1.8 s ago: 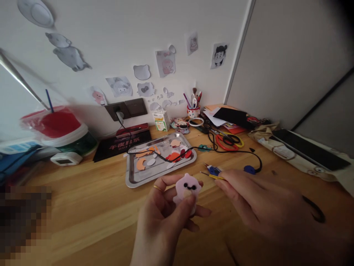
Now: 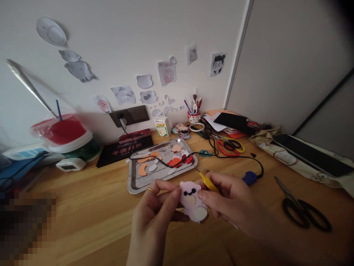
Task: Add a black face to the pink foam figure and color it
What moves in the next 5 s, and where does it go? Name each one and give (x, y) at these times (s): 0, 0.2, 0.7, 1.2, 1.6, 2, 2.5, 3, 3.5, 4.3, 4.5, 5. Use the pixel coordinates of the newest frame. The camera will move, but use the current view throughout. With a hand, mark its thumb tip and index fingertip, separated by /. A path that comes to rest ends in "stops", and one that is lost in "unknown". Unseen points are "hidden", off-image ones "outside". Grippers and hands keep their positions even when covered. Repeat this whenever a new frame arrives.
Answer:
yellow tweezers: (210, 184) (209, 184) (208, 184) (208, 191) (211, 191) (205, 195) (202, 196) (209, 195) (210, 192) (215, 181) (215, 181) (210, 186)
left hand: (182, 186)/(178, 192) (180, 186)/(178, 193) (190, 192)/(183, 193) (196, 198)/(187, 194) (190, 193)/(182, 192) (192, 196)/(182, 197) (190, 194)/(182, 194) (190, 194)/(182, 194) (189, 190)/(183, 189) (194, 193)/(180, 179) (194, 193)/(185, 185) (190, 194)/(185, 184)
right hand: (198, 190)/(200, 196) (198, 190)/(201, 197) (199, 191)/(201, 197) (199, 196)/(198, 200) (216, 197)/(206, 189) (219, 201)/(206, 188) (226, 209)/(208, 193) (219, 200)/(210, 195) (227, 198)/(215, 191) (202, 185)/(199, 177) (205, 179)/(219, 194) (216, 185)/(210, 184)

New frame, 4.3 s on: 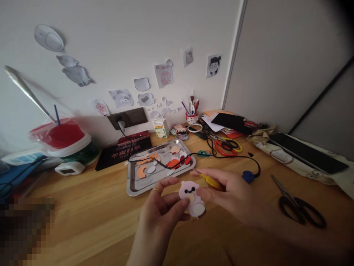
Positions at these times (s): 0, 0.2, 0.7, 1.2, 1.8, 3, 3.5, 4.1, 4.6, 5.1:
pink foam figure with black face: (192, 199) (192, 198) (189, 200) (185, 202) (185, 206) (186, 209) (187, 209) (184, 202) (184, 205) (183, 206)
yellow tweezers: (212, 182) (211, 182) (206, 186) (201, 192) (200, 197) (196, 198) (199, 195) (197, 195) (194, 194) (190, 193)
left hand: (191, 193)/(178, 180) (191, 194)/(182, 186) (187, 195)/(183, 185) (190, 195)/(183, 189) (189, 195)/(184, 192) (191, 199)/(188, 196) (191, 198)/(187, 194) (186, 194)/(179, 195) stops
right hand: (199, 186)/(196, 178) (202, 180)/(215, 194) (212, 186)/(206, 185) (214, 193)/(207, 188) (218, 202)/(204, 190) (221, 201)/(204, 198) (212, 194)/(205, 193) (210, 201)/(200, 192) (215, 202)/(200, 189) (212, 202)/(196, 191)

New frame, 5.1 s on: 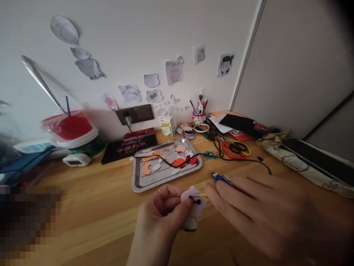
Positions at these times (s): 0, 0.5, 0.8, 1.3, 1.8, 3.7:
pink foam figure with black face: (192, 208) (192, 207) (199, 212) (197, 214) (196, 214) (189, 214)
yellow tweezers: (203, 195) (203, 196) (213, 196) (213, 202) (209, 203) (225, 202)
left hand: (197, 194)/(188, 195) (197, 197)/(189, 198) (205, 203)/(195, 201) (203, 204)/(195, 199) (203, 202)/(196, 197) (173, 184)/(173, 203)
right hand: (229, 207)/(208, 193) (217, 202)/(208, 192) (224, 198)/(215, 193) (252, 212)/(219, 200) (245, 215)/(216, 203) (231, 202)/(224, 205)

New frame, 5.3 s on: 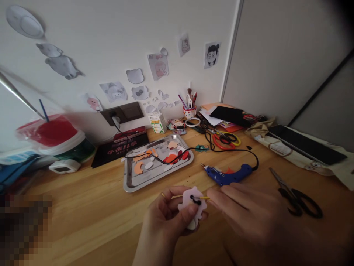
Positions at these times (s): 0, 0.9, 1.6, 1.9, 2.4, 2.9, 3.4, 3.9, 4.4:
pink foam figure with black face: (192, 206) (194, 208) (195, 208) (195, 209) (195, 209) (195, 208) (195, 210) (196, 212) (194, 213)
yellow tweezers: (205, 198) (209, 199) (211, 200) (210, 200) (208, 199) (208, 209) (210, 197) (209, 198) (206, 201)
left hand: (201, 201)/(189, 192) (204, 209)/(192, 197) (205, 209)/(192, 195) (208, 208)/(194, 195) (208, 212)/(192, 198) (207, 211)/(192, 197) (206, 209)/(193, 197) (207, 211)/(195, 198) (206, 209)/(197, 199)
right hand: (218, 202)/(208, 196) (217, 201)/(209, 197) (222, 202)/(213, 199) (219, 201)/(211, 197) (221, 202)/(211, 196) (224, 213)/(212, 208) (220, 199)/(212, 193) (228, 198)/(213, 192) (231, 202)/(215, 199)

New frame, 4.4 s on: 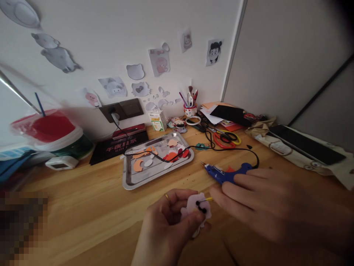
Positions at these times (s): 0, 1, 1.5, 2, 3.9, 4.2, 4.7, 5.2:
pink foam figure with black face: (196, 211) (191, 209) (192, 197) (185, 191) (189, 191) (188, 191) (186, 187) (187, 190)
yellow tweezers: (209, 199) (215, 177) (215, 189) (208, 185) (201, 196) (203, 196) (209, 197) (204, 196)
left hand: (209, 208)/(198, 197) (206, 205)/(196, 193) (200, 198)/(183, 189) (201, 202)/(194, 198) (197, 201)/(197, 202) (197, 201)/(194, 208) (194, 197)/(190, 194) (196, 199)/(194, 198)
right hand: (236, 201)/(217, 197) (216, 179)/(213, 186) (204, 195)/(205, 202) (200, 189)/(197, 203) (224, 188)/(208, 188) (229, 189)/(208, 190) (218, 195)/(214, 198) (233, 196)/(206, 187)

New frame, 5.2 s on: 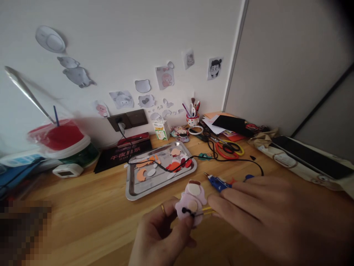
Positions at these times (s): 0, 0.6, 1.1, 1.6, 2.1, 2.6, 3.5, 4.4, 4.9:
pink foam figure with black face: (191, 203) (192, 205) (192, 203) (192, 202) (194, 201) (197, 181) (193, 189) (192, 188) (196, 198)
yellow tweezers: (208, 211) (205, 211) (206, 212) (206, 207) (223, 175) (218, 179) (212, 191) (210, 193) (244, 170)
left hand: (200, 213)/(198, 212) (201, 216)/(199, 218) (199, 217)/(197, 219) (197, 213)/(195, 214) (201, 214)/(198, 216) (191, 203)/(188, 204) (160, 169)/(172, 169) (197, 200)/(192, 203) (201, 209)/(195, 214)
right hand: (236, 211)/(209, 201) (232, 210)/(208, 206) (237, 213)/(212, 208) (219, 215)/(206, 207) (209, 185)/(206, 173) (208, 181)/(206, 189) (204, 193)/(199, 196) (201, 195)/(198, 197) (229, 172)/(232, 188)

